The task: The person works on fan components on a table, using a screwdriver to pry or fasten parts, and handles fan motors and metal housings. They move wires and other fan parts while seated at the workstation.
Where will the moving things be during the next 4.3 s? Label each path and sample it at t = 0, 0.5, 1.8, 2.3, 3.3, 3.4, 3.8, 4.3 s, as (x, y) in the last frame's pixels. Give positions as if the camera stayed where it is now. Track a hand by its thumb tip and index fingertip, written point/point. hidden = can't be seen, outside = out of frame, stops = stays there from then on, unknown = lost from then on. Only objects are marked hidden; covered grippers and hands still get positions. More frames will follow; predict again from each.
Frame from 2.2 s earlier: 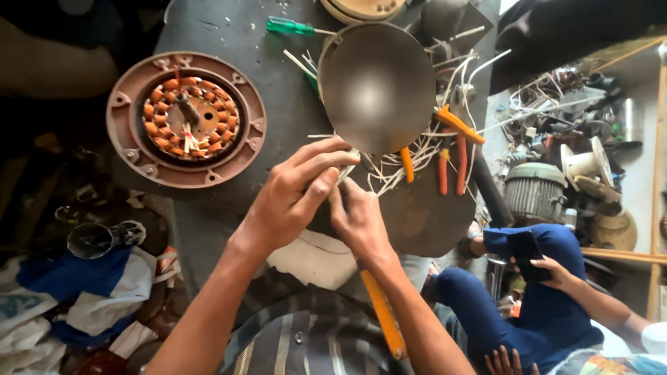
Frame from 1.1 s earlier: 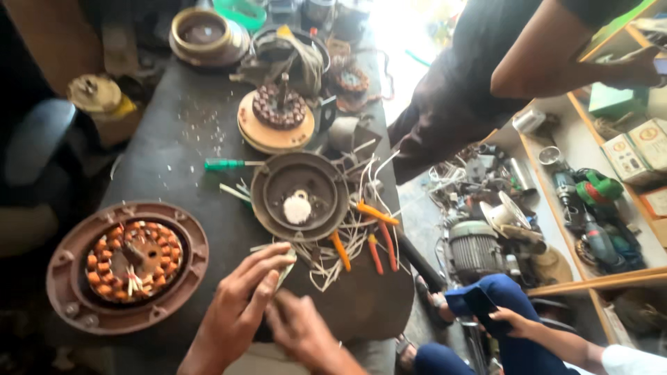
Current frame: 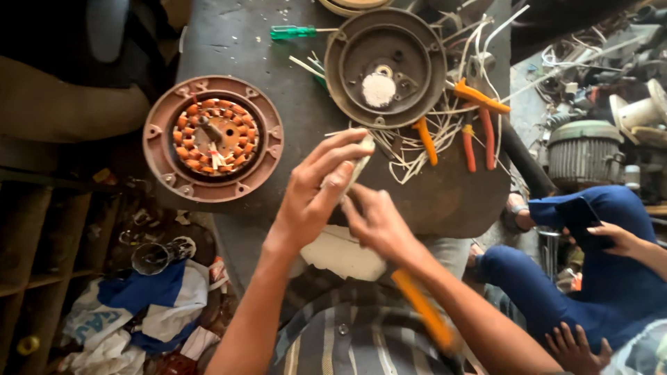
silver metal rotor ring: (355, 169) (354, 168) (341, 169) (331, 171) (348, 173) (350, 174) (352, 180) (354, 183)
orange hacksaw blade: (400, 277) (397, 277) (401, 274) (386, 274) (398, 270) (405, 266) (404, 270) (405, 264)
left hand: (346, 165)/(365, 149) (344, 158)/(361, 144) (331, 157)/(345, 142) (317, 154)/(334, 141) (337, 184)/(354, 170) (339, 186)/(356, 172) (338, 190)/(357, 174) (341, 193)/(359, 176)
right hand: (343, 190)/(341, 189) (347, 191)/(354, 196) (345, 193)/(353, 207) (342, 195)/(346, 208) (344, 195)/(343, 202) stops

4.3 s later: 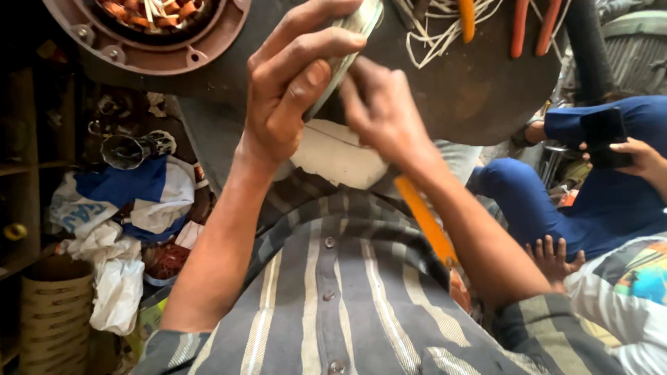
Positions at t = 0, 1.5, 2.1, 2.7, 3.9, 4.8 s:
silver metal rotor ring: (344, 54) hidden (339, 37) (340, 31) (327, 22) (348, 34)
orange hacksaw blade: (402, 184) (386, 196) (391, 181) (389, 181) (413, 183) hidden
right hand: (337, 89)/(336, 95) (330, 87)/(331, 100) (329, 84)/(333, 99) (331, 83)/(336, 94) (397, 89)/(390, 85) (472, 15)/outside

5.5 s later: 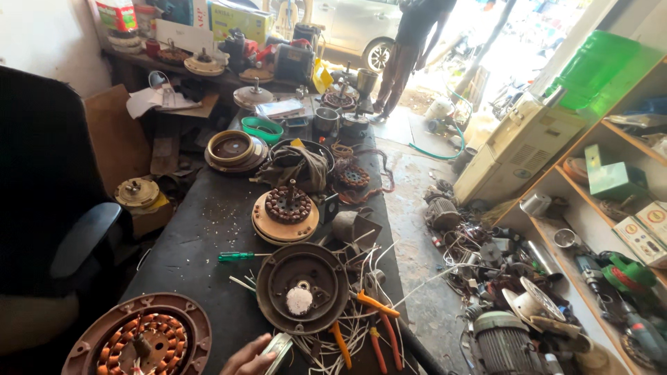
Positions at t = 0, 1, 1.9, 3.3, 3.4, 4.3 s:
silver metal rotor ring: (276, 354) (278, 345) (277, 343) (266, 356) (265, 354) (254, 360)
left hand: (270, 357)/(272, 342) (272, 346)/(284, 333) (277, 337)/(287, 327) outside/(271, 359) outside/(270, 361) outside/(255, 355)
right hand: (323, 338)/(327, 314) outside/(280, 372) outside/(289, 364) outside outside outside/(294, 363)

